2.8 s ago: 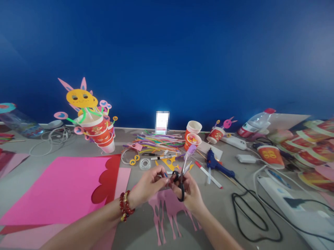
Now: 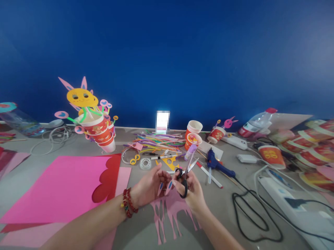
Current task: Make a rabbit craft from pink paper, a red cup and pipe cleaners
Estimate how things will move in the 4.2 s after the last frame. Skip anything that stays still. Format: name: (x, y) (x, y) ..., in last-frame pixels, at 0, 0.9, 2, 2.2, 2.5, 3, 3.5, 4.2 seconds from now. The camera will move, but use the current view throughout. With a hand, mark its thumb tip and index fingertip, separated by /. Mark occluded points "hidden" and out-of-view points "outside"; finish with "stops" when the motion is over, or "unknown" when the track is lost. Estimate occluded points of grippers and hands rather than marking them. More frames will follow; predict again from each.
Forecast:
black-handled scissors: (185, 174) (170, 182) (169, 183) (169, 183) (173, 180) (184, 174) (187, 174) (184, 176)
pink paper rabbit ear: (169, 187) (161, 170) (162, 172) (162, 172) (162, 172) (170, 183) (169, 185) (169, 187)
left hand: (165, 164)/(170, 178) (162, 170)/(161, 176) (162, 172)/(161, 176) (162, 171)/(161, 176) (162, 171)/(163, 177) (170, 189)/(168, 190) (170, 173)/(169, 183) (161, 191)/(173, 171)
right hand: (171, 181)/(177, 176) (165, 189)/(171, 190) (165, 190)/(172, 190) (165, 191)/(172, 191) (166, 186)/(175, 187) (170, 183)/(176, 177) (172, 182)/(177, 176) (170, 185)/(177, 178)

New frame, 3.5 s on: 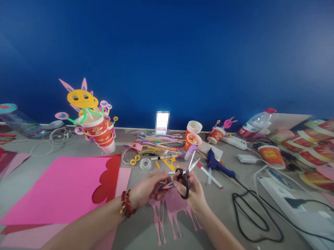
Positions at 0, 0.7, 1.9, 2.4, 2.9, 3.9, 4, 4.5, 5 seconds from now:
black-handled scissors: (186, 174) (184, 176) (177, 181) (181, 174) (171, 182) (175, 188) stops
pink paper rabbit ear: (169, 185) (168, 188) hidden (169, 174) (153, 164) (161, 172) (159, 178) (148, 179) (147, 180)
pink paper rabbit ear: (160, 187) (161, 186) hidden hidden hidden hidden hidden hidden (143, 181)
left hand: (169, 173)/(169, 183) (160, 192)/(173, 171) (168, 189)/(176, 169) (167, 171)/(166, 176) (155, 155)/(154, 160) (161, 170)/(160, 172) (158, 176)/(158, 178) (146, 178)/(148, 175) (139, 203)/(140, 189)
right hand: (172, 182)/(177, 176) (170, 185)/(176, 179) (167, 186)/(171, 181) (170, 182)/(175, 176) (170, 186)/(177, 188) (184, 194)/(181, 186) (184, 195)/(182, 188) (183, 196)/(182, 187) (182, 197)/(182, 188)

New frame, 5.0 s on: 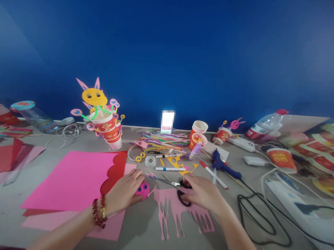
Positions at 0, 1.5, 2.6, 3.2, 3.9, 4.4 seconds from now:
round pink paper rabbit face: (143, 190) (161, 189) (164, 202) (166, 187) (167, 173) (166, 181)
purple and white glue stick: (195, 152) (195, 152) (193, 160) (179, 197) (195, 173) (196, 182)
purple glue stick cap: (198, 148) (198, 148) (190, 156) (173, 196) (186, 176) (193, 175)
left hand: (144, 198)/(145, 185) (160, 178)/(173, 179) (170, 197)/(173, 203) (171, 205)/(172, 203) (169, 172)/(173, 173) (165, 177)/(172, 176)
right hand: (186, 195)/(186, 186) (189, 169)/(189, 168) (191, 161)/(191, 160) (181, 209)/(166, 180) (193, 176)/(194, 171) (194, 181)/(193, 172)

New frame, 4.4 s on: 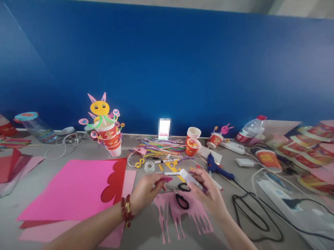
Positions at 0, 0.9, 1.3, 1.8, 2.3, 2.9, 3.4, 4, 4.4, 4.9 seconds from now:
round pink paper rabbit face: (165, 179) (162, 188) stops
purple and white glue stick: (192, 181) (178, 187) (169, 190) (167, 190) (170, 187) (169, 190) (171, 187) (173, 187) (178, 183) (173, 188)
purple glue stick cap: (190, 177) (203, 177) stops
left hand: (164, 179)/(170, 178) (163, 185)/(166, 194) (163, 187)/(164, 196) (163, 188)/(166, 195) (163, 188)/(168, 195) (163, 189)/(167, 195) (163, 189)/(167, 194) (163, 187)/(167, 193) (163, 186)/(166, 195) (162, 185)/(163, 194)
right hand: (190, 181)/(189, 173) (175, 189)/(174, 182) (168, 191)/(164, 183) (166, 191)/(162, 184) (166, 189)/(164, 181) (165, 190)/(163, 183) (166, 188)/(164, 183) (167, 188)/(166, 184) (174, 183)/(174, 178) (170, 187)/(168, 182)

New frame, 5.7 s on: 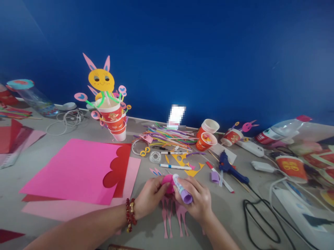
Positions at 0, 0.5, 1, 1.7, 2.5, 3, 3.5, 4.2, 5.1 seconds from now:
round pink paper rabbit face: (168, 183) (165, 182) (165, 183) (168, 183) (168, 181) (168, 183) (171, 187) (174, 197) (172, 194)
purple and white glue stick: (182, 190) (176, 191) (177, 191) (181, 186) (198, 170) (225, 168) (217, 173) (201, 183) (181, 186)
purple glue stick cap: (215, 176) (215, 176) (215, 176) (215, 176) (215, 176) (215, 176) (202, 180) (175, 186) (171, 181)
left hand: (170, 181)/(171, 190) (170, 183)/(173, 190) (170, 186)/(174, 191) (170, 184)/(173, 189) (169, 180)/(172, 184) (170, 182)/(172, 188) (171, 185)/(176, 190) (168, 195)/(179, 199) (161, 192)/(173, 194)
right hand: (176, 186)/(174, 180) (173, 189)/(169, 181) (173, 188)/(171, 183) (175, 185)/(174, 180) (195, 169)/(197, 167) (219, 169)/(222, 173) unknown

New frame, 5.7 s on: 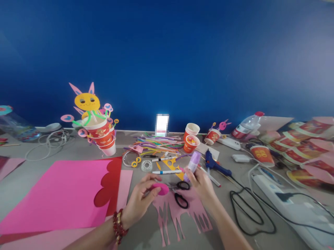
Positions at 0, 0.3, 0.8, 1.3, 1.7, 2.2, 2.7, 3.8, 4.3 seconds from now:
pink paper rabbit ear: (149, 180) (149, 180) (149, 180) (149, 180) (149, 180) (149, 180) (149, 180) hidden (159, 177)
round pink paper rabbit face: (160, 189) (160, 189) (160, 187) (164, 196) (163, 200) (159, 193) (144, 166) (144, 177) (154, 193)
purple and white glue stick: (192, 166) (190, 157) (186, 157) stops
purple glue stick cap: (196, 158) (195, 154) (189, 153) stops
left hand: (160, 187)/(165, 191) (160, 186)/(164, 192) (160, 185)/(161, 191) (165, 200)/(162, 195) (164, 202)/(160, 193) (157, 192)/(158, 189) (145, 169)/(142, 171) (144, 178)/(143, 179) (155, 191)/(150, 195)
right hand: (185, 169)/(185, 175) (183, 158)/(189, 164) (182, 162)/(189, 161) (168, 192)/(167, 190) (164, 197)/(159, 189) (162, 189)/(167, 191) (166, 182)/(166, 181) (157, 184)/(151, 181) (159, 177)/(160, 182)

